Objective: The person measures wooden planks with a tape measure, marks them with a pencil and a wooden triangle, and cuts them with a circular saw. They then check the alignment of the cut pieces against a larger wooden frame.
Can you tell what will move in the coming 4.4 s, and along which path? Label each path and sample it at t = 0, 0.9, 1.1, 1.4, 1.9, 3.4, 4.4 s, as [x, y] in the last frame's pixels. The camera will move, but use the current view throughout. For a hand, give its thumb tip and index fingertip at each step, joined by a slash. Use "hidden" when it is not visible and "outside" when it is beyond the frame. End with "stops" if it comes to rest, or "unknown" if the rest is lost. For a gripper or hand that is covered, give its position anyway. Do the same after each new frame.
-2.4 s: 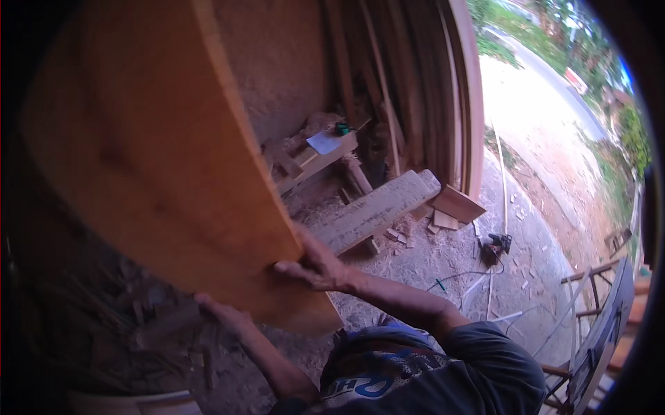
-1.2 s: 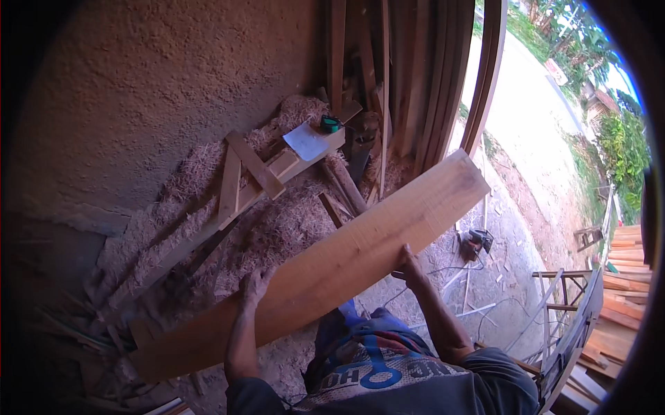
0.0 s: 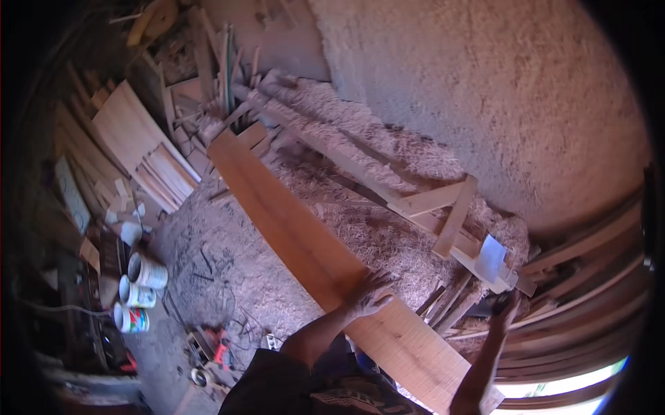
long wide wooden plank: [327, 270] [433, 385] stops
green and black tape measure: [503, 303] [416, 374] [445, 414] [389, 349] [386, 341] [463, 385] [500, 361]
left hand: [393, 296]/[394, 281] [282, 233]/[288, 234] [258, 207]/[264, 208] [306, 245]/[313, 247] [283, 211]/[287, 213] [409, 365]/[428, 356] [475, 366]/[485, 361]
right hand: [505, 297]/[511, 287] [408, 378]/[410, 368] outside/[437, 409] [386, 356]/[387, 348] [377, 344]/[384, 332] [453, 385]/[453, 374] [361, 392]/[363, 392]

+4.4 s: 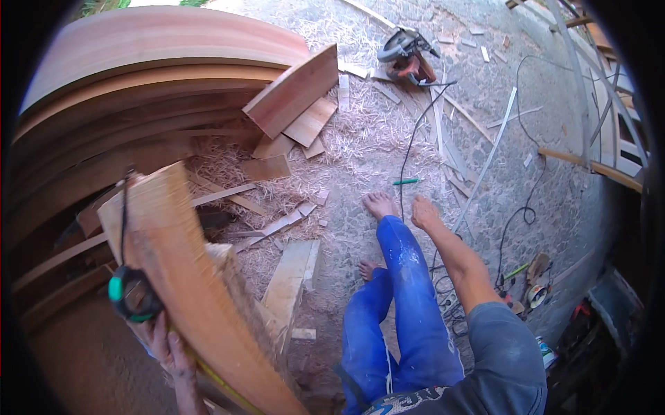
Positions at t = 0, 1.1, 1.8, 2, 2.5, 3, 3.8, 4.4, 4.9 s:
green and black tape measure: [133, 294] [173, 238] [177, 233] [177, 233] [182, 229] [180, 231] [247, 349] [276, 409] [137, 309]
green pencil: [405, 182] [336, 236] [242, 345] [241, 340] [245, 329] [235, 336] [223, 361] outside [131, 309]
left hand: [171, 337]/[158, 312] [196, 294]/[188, 275] [202, 290]/[193, 267] [200, 290]/[193, 268] [202, 284]/[197, 264] [201, 284]/[199, 264] [273, 407]/[272, 391] outside/[277, 413] [236, 408]/[236, 404]
right hand: [415, 210]/[414, 203] [357, 263]/[364, 252] [234, 358]/[234, 343] [232, 349]/[228, 339] [242, 335]/[230, 333] [235, 342]/[223, 341] [255, 371]/[243, 374] outside [133, 323]/[133, 313]

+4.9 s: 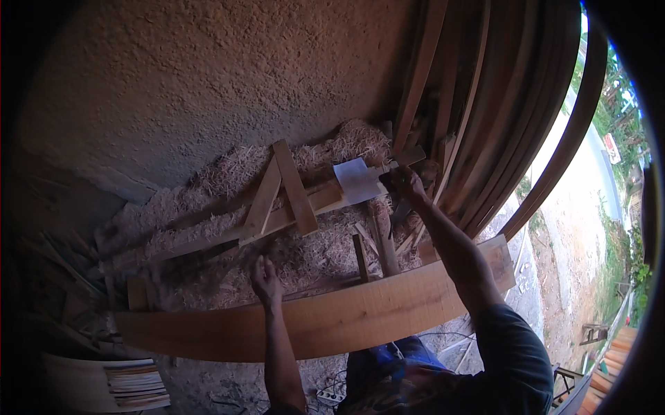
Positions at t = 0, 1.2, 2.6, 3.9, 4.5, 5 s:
green pencil: [386, 169] [442, 339] [467, 290] [461, 307] [445, 276] [464, 307]
wooden triangle square: [281, 197] [389, 287] [416, 291] [423, 299] [417, 295] [412, 292]
left hand: [266, 263]/[260, 258] [341, 334]/[339, 336] [408, 303]/[398, 279] [414, 295]/[405, 274] [418, 297]/[405, 274] [410, 295]/[400, 272]
right hand: [385, 175]/[387, 174] [427, 343]/[423, 341] [466, 282]/[455, 281] [457, 298]/[456, 286] [447, 282]/[446, 282] [461, 308]/[461, 316]

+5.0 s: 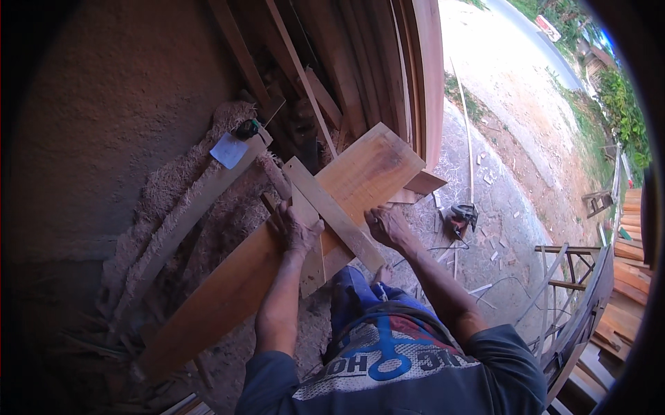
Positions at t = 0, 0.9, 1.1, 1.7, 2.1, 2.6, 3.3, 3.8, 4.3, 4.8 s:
long wide wooden plank: [270, 259] [291, 237] [267, 242] [247, 213] [278, 221] [296, 241] [272, 242] stops
green pencil: [374, 216] [492, 276] [464, 298] [434, 312] [448, 300] [397, 264] [387, 248] [386, 247] [421, 261] [496, 282]
wooden triangle square: [320, 221] [478, 209] [464, 240] [421, 264] [428, 240] [341, 222] [331, 217] [329, 217] [325, 229] hidden
left hand: [320, 224]/[294, 206] [273, 208]/[269, 216] [259, 204]/[254, 216] [258, 191]/[259, 198] [280, 174]/[275, 186] [318, 202]/[294, 185] [325, 220]/[295, 190] [323, 220]/[294, 195] [318, 220]/[288, 196] unknown
right hand: [369, 218]/[378, 227] [491, 264]/[480, 264] [469, 286]/[462, 283] [436, 301]/[428, 299] [447, 287]/[441, 285] [390, 258]/[385, 256] [379, 245]/[375, 250] [379, 245]/[376, 251] [418, 258]/[417, 261] [494, 288]/[497, 285]

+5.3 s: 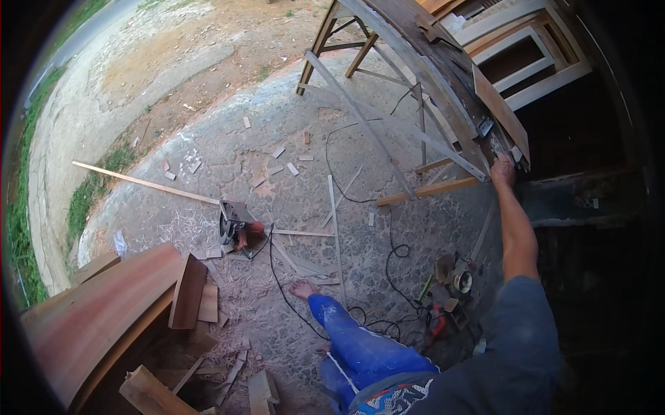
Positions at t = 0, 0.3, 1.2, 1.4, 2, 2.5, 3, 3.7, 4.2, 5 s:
long wide wooden plank: [161, 397] [161, 397] outside outside outside stops
circular saw: [239, 228] [239, 228] [237, 220] [244, 249] outside outside outside outside outside outside
right hand: [496, 159]/[497, 158] [447, 190]/[452, 175] [249, 241]/[240, 238] [255, 260]/[233, 257] outside outside outside outside outside outside

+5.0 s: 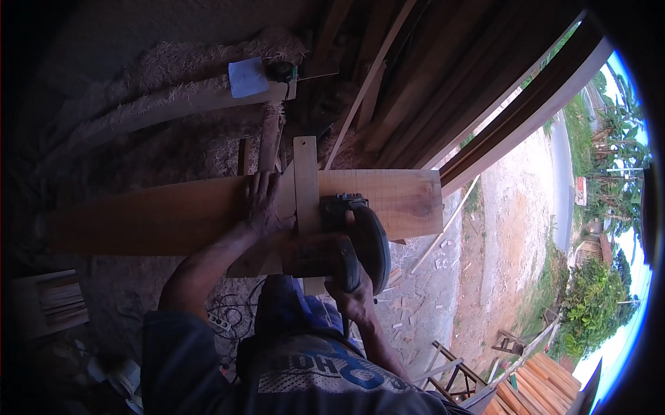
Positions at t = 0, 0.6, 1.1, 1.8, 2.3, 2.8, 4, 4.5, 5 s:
circular saw: [341, 246] [340, 227] [339, 213] [338, 192] [355, 136] [433, 276] [417, 271] [405, 258] [405, 252]
right hand: [329, 285]/[339, 265] [328, 266]/[336, 244] [330, 243]/[335, 225] [327, 215]/[335, 200] [346, 162]/[357, 147] [421, 297]/[438, 284] [395, 277]/[399, 269] [386, 261]/[388, 254] [380, 258]/[381, 254]

